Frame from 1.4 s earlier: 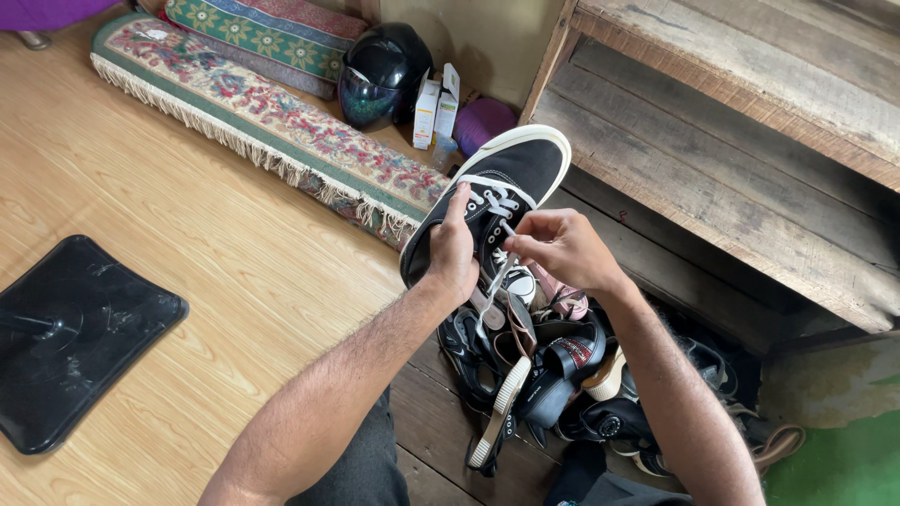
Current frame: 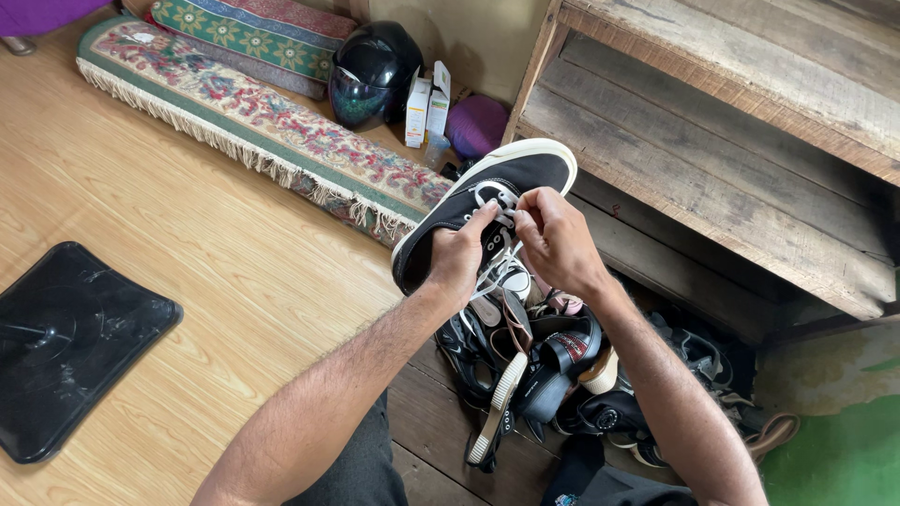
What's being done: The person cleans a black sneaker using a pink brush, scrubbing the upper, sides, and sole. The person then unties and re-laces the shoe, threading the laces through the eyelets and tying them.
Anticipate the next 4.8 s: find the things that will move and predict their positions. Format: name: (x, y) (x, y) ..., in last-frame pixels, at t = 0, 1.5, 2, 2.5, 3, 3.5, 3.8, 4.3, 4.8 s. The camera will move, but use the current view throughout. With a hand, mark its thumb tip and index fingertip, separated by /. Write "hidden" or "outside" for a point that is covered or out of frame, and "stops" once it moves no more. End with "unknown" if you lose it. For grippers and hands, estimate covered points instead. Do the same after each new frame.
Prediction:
white shoelace: (503, 225) (512, 235) (512, 228) (513, 217) (511, 214) (523, 216) (532, 228) (517, 215) (501, 211)
left hand: (493, 208)/(500, 209) (508, 211)/(520, 226) (499, 212)/(512, 217) (484, 193)/(507, 194) (486, 198)/(507, 199) (490, 196)/(513, 199) (515, 203)/(533, 221) (502, 203)/(515, 206) (478, 185)/(492, 184)
right hand: (519, 214)/(523, 213) (514, 220)/(521, 214) (521, 220)/(525, 220) (528, 221)/(527, 208) (521, 224)/(524, 219) (523, 216)/(532, 190) (532, 194)/(532, 183) (528, 212)/(544, 215) (504, 247)/(504, 251)

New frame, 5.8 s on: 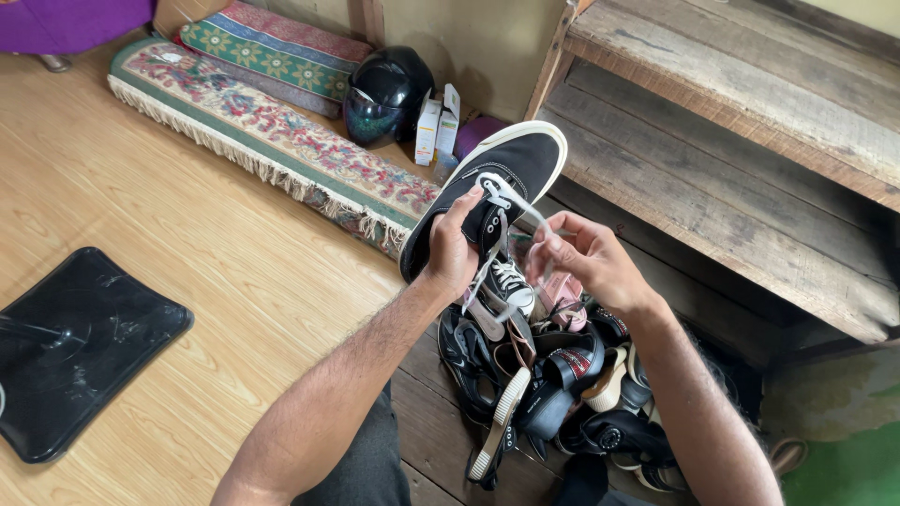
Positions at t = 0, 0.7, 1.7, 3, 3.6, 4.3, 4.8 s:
black sneaker with white sole: (488, 197) (497, 174) (511, 194) (528, 280) (524, 289) (506, 279) (498, 278)
white shoelace: (506, 208) (506, 212) (529, 223) (551, 288) (547, 298) (521, 275) (509, 279)
left hand: (475, 188)/(491, 191) (504, 212)/(503, 195) (528, 237)/(531, 226) (548, 316)/(551, 288) (536, 328)/(539, 300) (520, 288)/(519, 283) (531, 245)/(523, 261)
right hand: (548, 240)/(533, 241) (515, 294)/(516, 299) (549, 258)/(535, 272) (538, 224)/(523, 232) (528, 231)/(516, 239) (544, 219)/(546, 222) (532, 266)/(506, 245)

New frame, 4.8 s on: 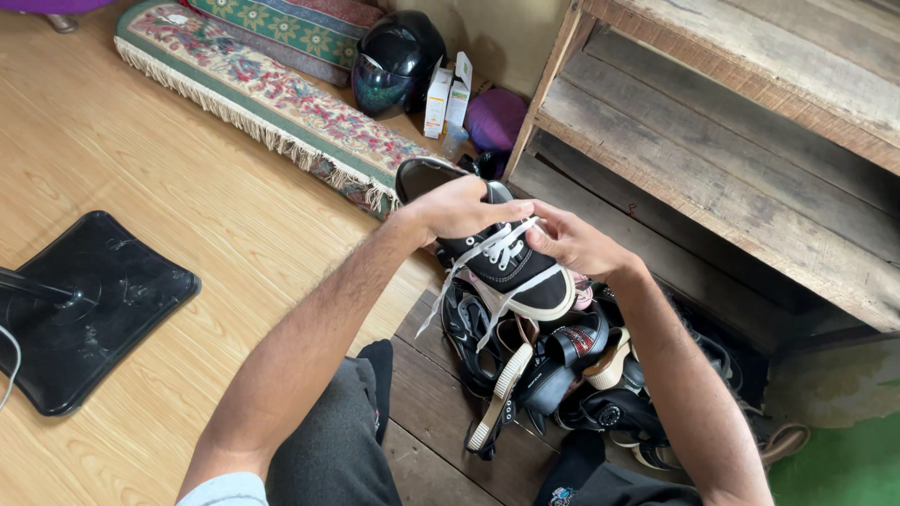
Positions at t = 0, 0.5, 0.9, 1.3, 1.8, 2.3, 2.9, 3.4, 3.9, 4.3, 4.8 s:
black sneaker with white sole: (492, 245) (551, 163) (595, 124) (608, 128) (592, 85) (588, 89) (559, 131) (537, 132) (524, 172) (521, 209) (558, 227)
white shoelace: (503, 246) (553, 175) (589, 147) (601, 155) (603, 118) (595, 147) (565, 166) (550, 167) (591, 183) (590, 214) (612, 253)
left hand: (526, 210)/(519, 227) (543, 126)/(529, 99) (585, 100)/(549, 98) (611, 105)/(606, 110) (595, 79)/(566, 80) (610, 103)/(594, 97) (568, 124)/(529, 112) (543, 124)/(503, 105) (534, 170)/(495, 149) (526, 201)/(503, 190) (566, 194)/(556, 201)
right hand: (527, 232)/(502, 211) (585, 167)/(580, 147) (626, 147)/(647, 114) (639, 151)/(662, 117) (627, 136)/(646, 105) (601, 142)/(611, 116) (555, 210)/(583, 204) (558, 246)/(575, 238) (728, 137)/(703, 149) (809, 133)/(775, 140) (779, 154)/(759, 150)

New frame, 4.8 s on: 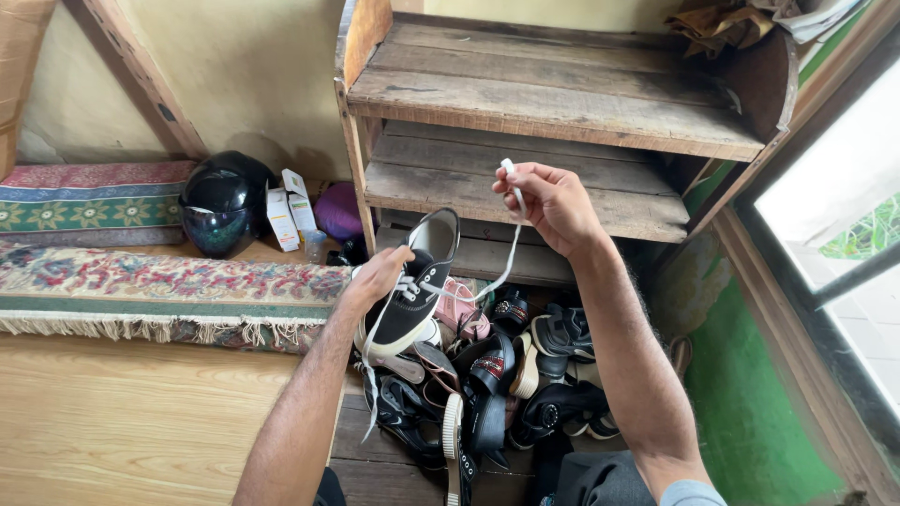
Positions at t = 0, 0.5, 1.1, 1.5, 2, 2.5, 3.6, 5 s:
black sneaker with white sole: (415, 282) (432, 251) (417, 241) (403, 240) (398, 239) (409, 237) (408, 220) (405, 217)
white shoelace: (447, 291) (445, 260) (423, 246) (410, 246) (403, 251) (405, 255) (417, 255) (415, 255)
left hand: (405, 254)/(404, 261) (416, 223)/(432, 241) (402, 211)/(425, 227) (387, 210)/(409, 225) (380, 208)/(392, 223) (374, 208)/(386, 213) (383, 209)/(381, 196) (376, 203)/(388, 198)
right hand: (515, 174)/(503, 175) (488, 200)/(475, 200) (467, 235)/(458, 234) (441, 250)/(437, 246) (435, 225)/(430, 220) (416, 215)/(413, 203) (415, 223)/(411, 223) (413, 228)/(400, 220)

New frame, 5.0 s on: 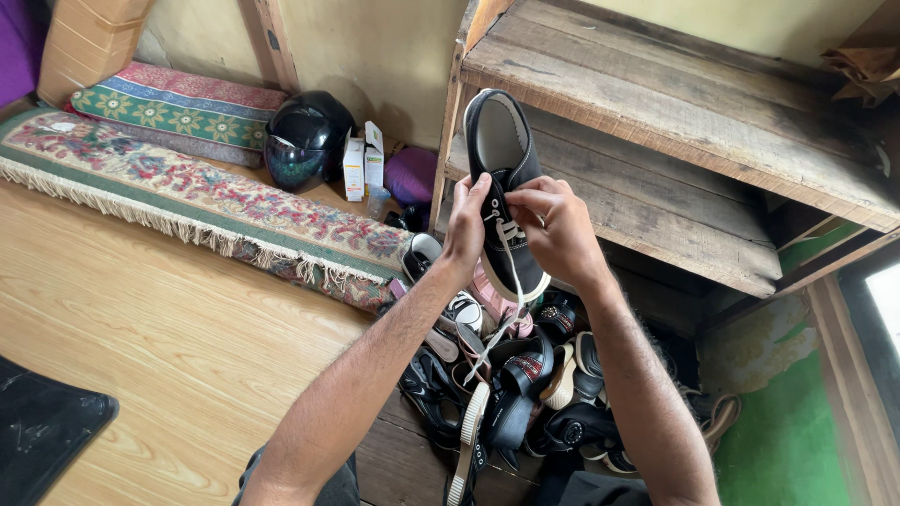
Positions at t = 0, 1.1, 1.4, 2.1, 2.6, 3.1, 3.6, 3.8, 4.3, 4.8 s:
black sneaker with white sole: (503, 197) (454, 156) (447, 155) (421, 135) (441, 131) (495, 124) (519, 123) (527, 118) (549, 107) (528, 120)
white shoelace: (509, 236) (501, 183) (500, 173) (448, 151) (463, 142) (507, 134) (520, 135) (525, 132) (538, 129) (515, 138)
left hand: (481, 176)/(490, 173) (453, 162)/(435, 158) (446, 160)/(430, 158) (390, 127)/(388, 130) (398, 127)/(412, 126) (461, 140)/(489, 157) (477, 164)/(483, 175) (444, 170)/(438, 189) (430, 209)/(418, 224) (476, 170)/(453, 164)
right hand: (515, 209)/(504, 198) (485, 209)/(483, 201) (483, 209)/(470, 202) (465, 288)/(451, 277) (535, 173)/(569, 130) (572, 158)/(562, 144) (588, 158)/(577, 149) (595, 154)/(584, 143) (619, 148)/(607, 140) (593, 154)/(592, 139)

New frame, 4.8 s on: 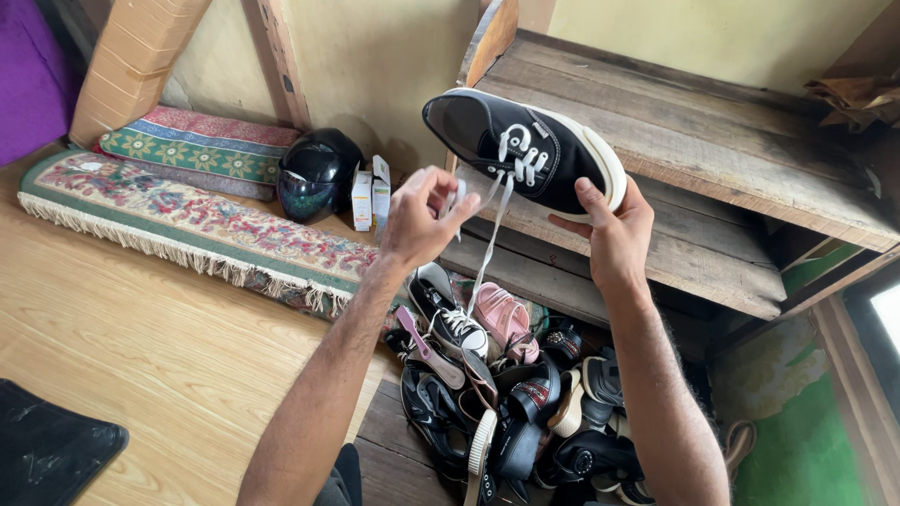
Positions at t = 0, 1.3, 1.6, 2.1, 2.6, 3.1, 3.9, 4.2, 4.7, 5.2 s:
black sneaker with white sole: (523, 152) (492, 178) (495, 174) (498, 174) (505, 157) (515, 151) (515, 151) (497, 170) (492, 182) (490, 183)
white shoelace: (512, 169) (485, 200) (489, 189) (489, 189) (502, 180) (509, 177) (509, 178) (497, 194) (493, 205) (498, 203)
left hand: (476, 198)/(455, 193) (467, 184)/(464, 197) (485, 191)/(467, 176) (471, 179)/(463, 163) (491, 196)/(487, 196) (483, 221)/(468, 226) (467, 187)/(440, 193) (471, 172)/(446, 156) (467, 171)/(471, 167) (475, 179)/(484, 171)
right hand: (584, 182)/(584, 168) (551, 200)/(564, 177) (556, 196)/(569, 177) (561, 194)/(568, 175) (578, 185)/(577, 168) (591, 180)/(585, 165) (591, 179)/(587, 162) (573, 186)/(571, 167) (565, 190)/(565, 168) (578, 185)/(568, 165)

